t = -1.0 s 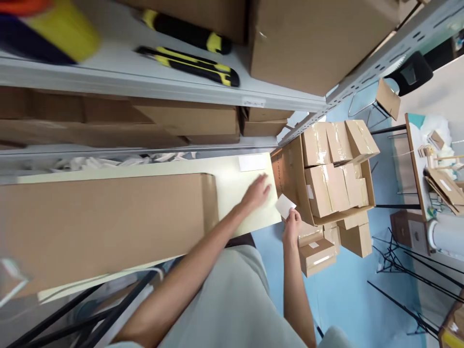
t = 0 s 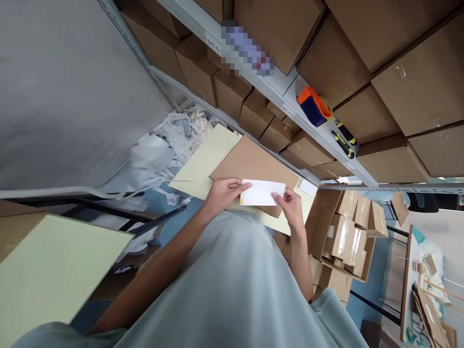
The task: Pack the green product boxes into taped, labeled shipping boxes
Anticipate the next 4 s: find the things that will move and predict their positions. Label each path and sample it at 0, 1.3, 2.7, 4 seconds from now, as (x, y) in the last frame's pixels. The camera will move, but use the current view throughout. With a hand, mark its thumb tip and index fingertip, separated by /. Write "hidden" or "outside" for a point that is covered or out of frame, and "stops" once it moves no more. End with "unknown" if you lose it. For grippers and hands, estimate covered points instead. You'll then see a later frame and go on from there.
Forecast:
white shipping label: (262, 193) (279, 179) (287, 208) (276, 187)
left hand: (256, 187)/(247, 190) (255, 202)/(251, 206) (281, 208)/(281, 213) (180, 59)/(179, 55)
right hand: (270, 194)/(272, 193) (266, 192)/(264, 203) (292, 207)/(288, 210) (292, 200)/(286, 205)

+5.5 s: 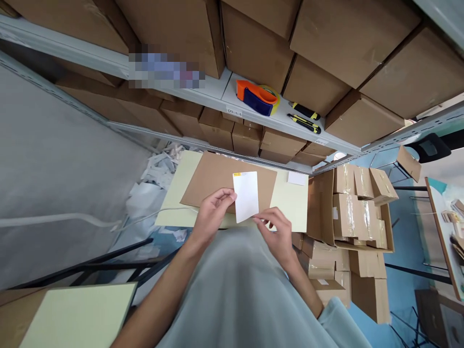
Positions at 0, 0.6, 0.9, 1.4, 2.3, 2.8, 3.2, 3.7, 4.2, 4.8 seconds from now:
white shipping label: (246, 195) (246, 205) (238, 198) (202, 206) (235, 188) stops
left hand: (240, 193)/(236, 198) (236, 204)/(234, 209) (230, 200)/(228, 201) (210, 209)/(212, 207) (224, 189)/(226, 193) (226, 188)/(225, 194) (229, 186)/(225, 194) (227, 189)/(224, 188) (233, 197)/(236, 179) (231, 194)/(236, 179)
right hand: (256, 219)/(251, 218) (258, 204)/(259, 206) (249, 208)/(247, 212) (209, 224)/(205, 228) (246, 192)/(243, 193) (246, 189)/(244, 192) (245, 189)/(243, 193) (245, 191)/(246, 191) (237, 197)/(244, 176) (238, 200)/(244, 179)

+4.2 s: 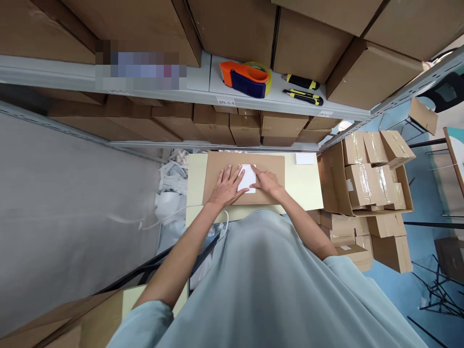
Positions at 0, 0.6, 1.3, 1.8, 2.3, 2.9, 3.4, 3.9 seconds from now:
taped cardboard shipping box: (244, 178) (244, 178) (244, 178) (243, 179) (243, 190) (240, 186) (270, 217) (326, 290)
left hand: (246, 187)/(244, 170) (244, 185)/(245, 170) (234, 187)/(233, 174) (211, 194)/(214, 191) (208, 187)/(203, 177) (213, 178)/(200, 172) (247, 206)/(243, 190) (316, 261)/(305, 237)
right hand: (250, 187)/(252, 166) (252, 190)/(252, 169) (259, 195)/(257, 185) (275, 199)/(280, 191) (279, 189)/(288, 179) (274, 183)/(276, 185) (310, 231)/(306, 225) (360, 329)/(346, 308)

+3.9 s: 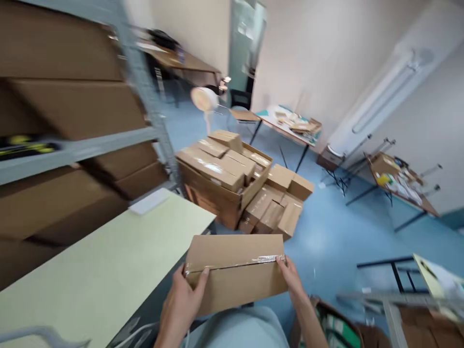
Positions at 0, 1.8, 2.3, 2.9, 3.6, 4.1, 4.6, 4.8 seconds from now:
taped cardboard shipping box: (236, 271) (314, 191) (305, 186) (301, 187) (301, 187) (298, 187) stops
left hand: (203, 266)/(188, 262) (303, 185)/(298, 181) (295, 182)/(293, 181) (293, 183)/(288, 181) (291, 182)/(289, 180) (290, 185)/(286, 182) (290, 195)/(287, 192) (291, 192)/(288, 187)
right hand: (277, 255)/(274, 255) (331, 194)/(331, 198) (318, 188)/(317, 191) (313, 189)/(312, 191) (312, 189)/(311, 190) (311, 190)/(310, 191) (307, 193)/(308, 195) (310, 188)/(312, 192)

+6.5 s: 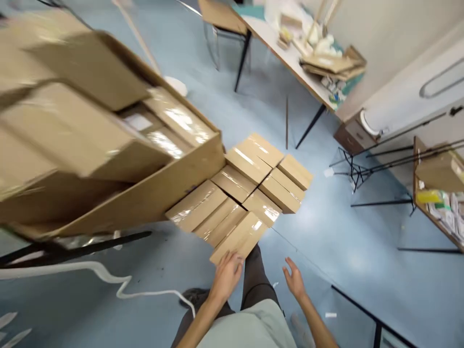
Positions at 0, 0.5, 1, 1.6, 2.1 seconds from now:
right hand: (284, 265)/(283, 261) outside unknown

